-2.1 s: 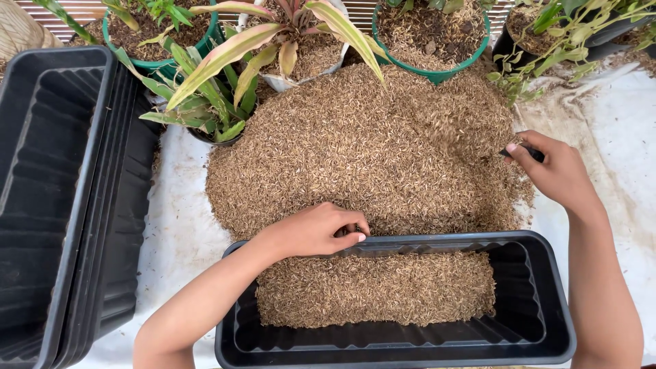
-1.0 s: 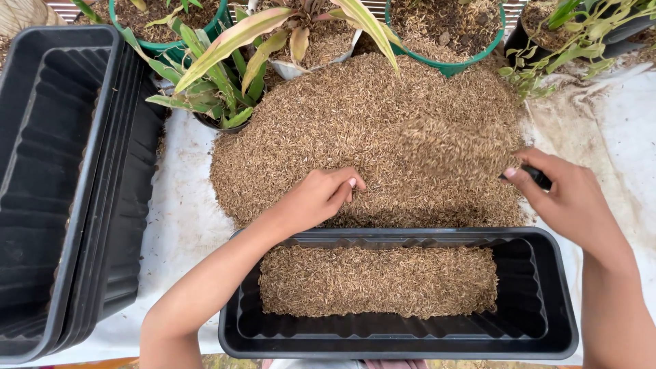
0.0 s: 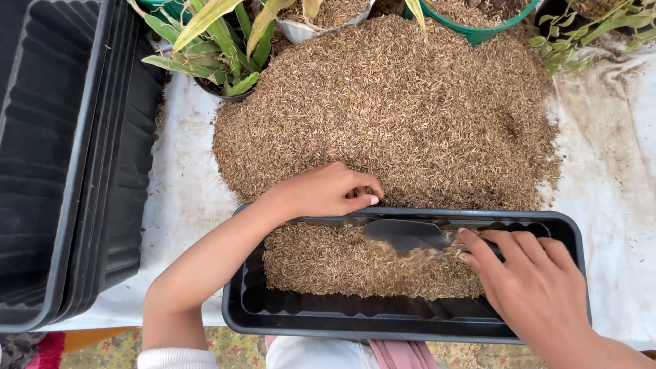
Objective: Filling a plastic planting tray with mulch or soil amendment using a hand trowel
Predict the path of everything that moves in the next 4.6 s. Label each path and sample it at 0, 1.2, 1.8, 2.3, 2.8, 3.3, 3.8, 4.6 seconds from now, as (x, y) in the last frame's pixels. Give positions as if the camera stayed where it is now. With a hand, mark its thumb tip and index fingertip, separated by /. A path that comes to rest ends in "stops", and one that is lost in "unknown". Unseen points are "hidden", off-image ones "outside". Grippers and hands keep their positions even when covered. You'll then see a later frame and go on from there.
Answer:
black hand trowel: (433, 239) (631, 173) (528, 141) (533, 140) (534, 119) (541, 112) (531, 138) (365, 260)
left hand: (374, 200)/(384, 202) (376, 212)/(383, 211) (375, 208)/(384, 211) (376, 211)/(385, 212) (378, 211)/(385, 212) (377, 211)/(384, 212) (371, 186)/(380, 194) (365, 180)/(377, 189)
right hand: (465, 252)/(467, 232) outside (529, 144)/(533, 137) (538, 145)/(541, 138) (558, 130)/(561, 132) (566, 125)/(568, 129) (558, 156)/(563, 147) (391, 260)/(394, 252)

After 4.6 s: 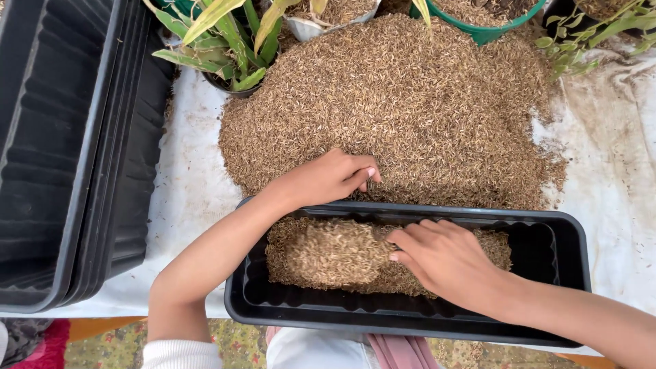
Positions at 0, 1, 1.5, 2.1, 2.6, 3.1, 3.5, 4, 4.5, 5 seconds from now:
black hand trowel: (367, 254) (369, 257) (465, 271) (585, 255) (611, 205) (528, 162) (527, 157) (549, 144) (550, 125) (552, 116)
left hand: (368, 174)/(380, 184) (373, 180)/(379, 188) (371, 182)/(380, 189) (379, 202)/(384, 204) (379, 206)/(383, 207) (379, 206)/(386, 205) (379, 209)/(385, 209) (377, 210)/(383, 210) (378, 207)/(385, 206) (377, 199)/(384, 200)
right hand: (393, 254)/(395, 247) (419, 266)/(390, 256) (499, 282)/(497, 264) (628, 270)/(622, 258) (634, 222)/(643, 219) (527, 166)/(530, 158) (520, 158)/(528, 148) (550, 151)/(557, 141) (566, 138)/(575, 135) (570, 134)/(580, 121)

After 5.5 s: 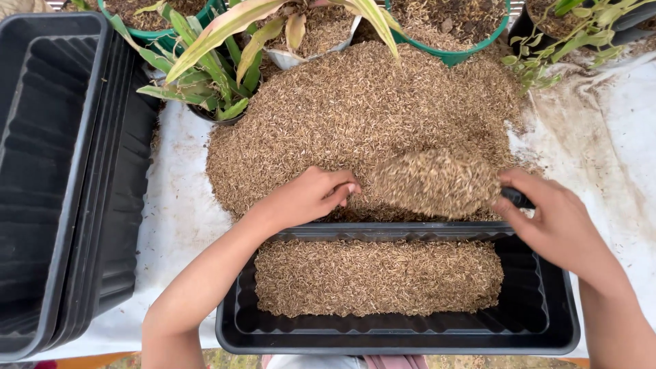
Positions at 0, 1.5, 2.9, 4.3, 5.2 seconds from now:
black hand trowel: (474, 189) (338, 280) (594, 176) (505, 148) (515, 136)
left hand: (351, 189)/(360, 198) (350, 193)/(361, 197) (362, 233)/(370, 233) (355, 230)/(365, 231) (355, 231)/(366, 229)
right hand: (496, 205)/(497, 184) (410, 279)/(348, 281) (623, 187)/(629, 178) (501, 149)/(503, 143) (525, 145)/(527, 136)

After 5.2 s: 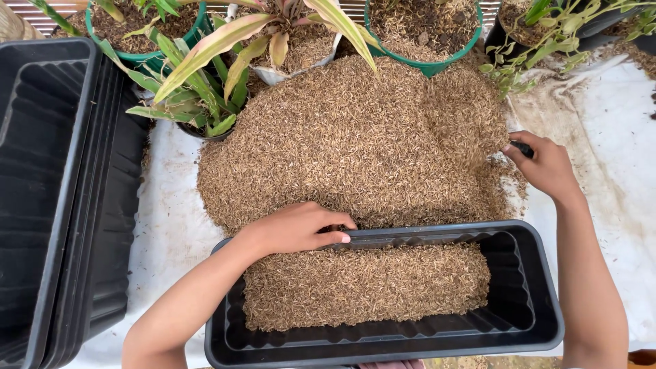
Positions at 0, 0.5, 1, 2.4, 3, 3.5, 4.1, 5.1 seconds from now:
black hand trowel: (496, 140) (505, 131) (508, 140) (446, 277) (535, 265) (432, 267) (342, 274) (318, 301)
right hand: (506, 148)/(507, 140) (523, 142)/(527, 133) (527, 155)/(531, 144) (477, 284)/(472, 265) (570, 274)/(566, 259) (456, 269)/(451, 256) (404, 267)/(367, 268) (353, 309)/(338, 295)

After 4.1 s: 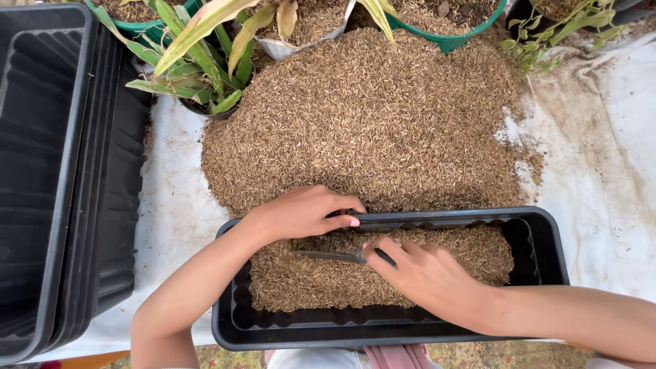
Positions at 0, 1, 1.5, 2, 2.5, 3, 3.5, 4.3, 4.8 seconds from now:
black hand trowel: (351, 257) (325, 284) (464, 201) (555, 98) (523, 76) (562, 106) (516, 131) (503, 131) (500, 132)
right hand: (414, 252)/(376, 251) (361, 292)/(346, 278) (510, 228)/(505, 192) (570, 120)/(583, 109) (535, 97)/(539, 82) (591, 128)/(594, 109) (527, 143)/(528, 140) (502, 134)/(503, 133) (501, 135)/(502, 136)

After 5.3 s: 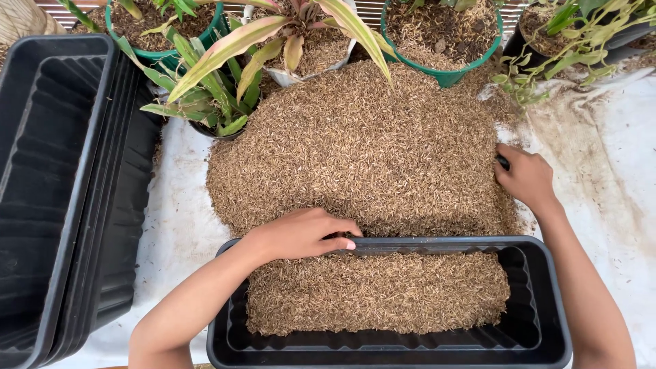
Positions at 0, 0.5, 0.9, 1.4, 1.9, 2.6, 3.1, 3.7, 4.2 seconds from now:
black hand trowel: (498, 159) (511, 153) (502, 141) (505, 137) (516, 131) (488, 190) (373, 283) (373, 284) (316, 293)
left hand: (350, 245)/(361, 247) (348, 248)/(361, 246) (348, 246)/(360, 244) (349, 247)/(359, 246) (348, 246)/(353, 248) (341, 216)/(348, 224) (333, 211)/(342, 215) (346, 248)/(353, 239) (345, 250)/(354, 240)
right hand: (502, 166)/(503, 165) (511, 158)/(515, 155) (514, 151)/(531, 156) (517, 147)/(536, 155) (531, 144)/(559, 154) (510, 205)/(515, 189) (401, 283)/(390, 274) (389, 291)/(403, 275) (351, 302)/(348, 288)

